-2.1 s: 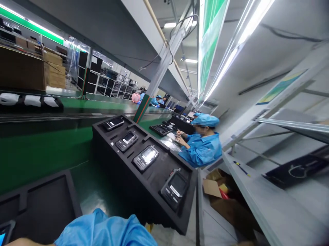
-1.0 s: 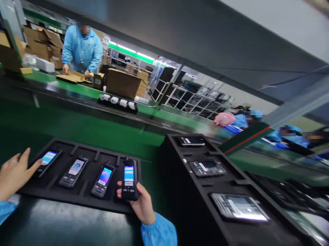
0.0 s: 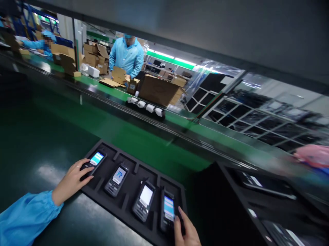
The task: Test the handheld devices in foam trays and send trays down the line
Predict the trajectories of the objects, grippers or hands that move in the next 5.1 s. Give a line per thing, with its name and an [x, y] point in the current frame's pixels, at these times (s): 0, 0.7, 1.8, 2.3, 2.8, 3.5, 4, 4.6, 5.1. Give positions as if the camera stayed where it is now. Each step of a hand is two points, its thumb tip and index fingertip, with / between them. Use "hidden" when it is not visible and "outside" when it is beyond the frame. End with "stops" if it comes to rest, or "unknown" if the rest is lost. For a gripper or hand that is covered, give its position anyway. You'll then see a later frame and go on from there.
left hand: [90, 174]/[93, 169] [89, 172]/[88, 168] [92, 172]/[90, 163] [99, 167]/[96, 149] [99, 166]/[98, 154] [97, 166]/[97, 158] [96, 166]/[97, 161] [95, 166]/[97, 161] [93, 165]/[94, 159]
right hand: [175, 217]/[175, 206] [172, 232]/[168, 222] [173, 226]/[175, 216] [168, 214]/[170, 205] [170, 213]/[176, 204] [170, 215]/[176, 204] [171, 216]/[176, 205] [176, 219]/[174, 210] [179, 222]/[173, 214]

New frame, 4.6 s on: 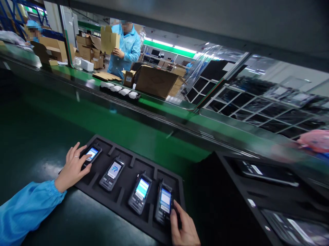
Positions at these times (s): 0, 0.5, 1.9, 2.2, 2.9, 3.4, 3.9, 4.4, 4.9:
left hand: [89, 162]/[91, 156] [87, 161]/[88, 155] [98, 180]/[104, 167] [100, 189]/[108, 175] [101, 189]/[108, 175] [101, 188]/[108, 175] stops
right hand: [173, 210]/[171, 201] [176, 214]/[170, 205] [161, 213]/[162, 199] [143, 217]/[140, 202] [144, 217]/[140, 202] [144, 217]/[139, 202] [144, 214]/[143, 197] [146, 197]/[147, 185] [151, 200]/[148, 189]

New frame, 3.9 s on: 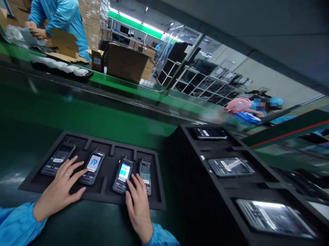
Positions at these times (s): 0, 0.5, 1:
right hand: [129, 192]/[126, 179] [129, 177]/[129, 167] [133, 178]/[130, 170]

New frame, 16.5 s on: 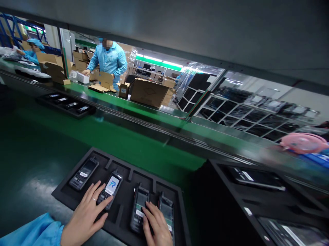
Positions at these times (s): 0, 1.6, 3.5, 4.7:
black foam tray holding four devices: [66, 105] [66, 105] [68, 129] [62, 134]
left hand: [101, 207]/[114, 195] [102, 207]/[114, 196] [84, 151]/[80, 155] [77, 167]/[78, 159]
right hand: [146, 218]/[142, 208] [117, 233]/[114, 221] [127, 216]/[130, 198] [114, 214]/[118, 210]

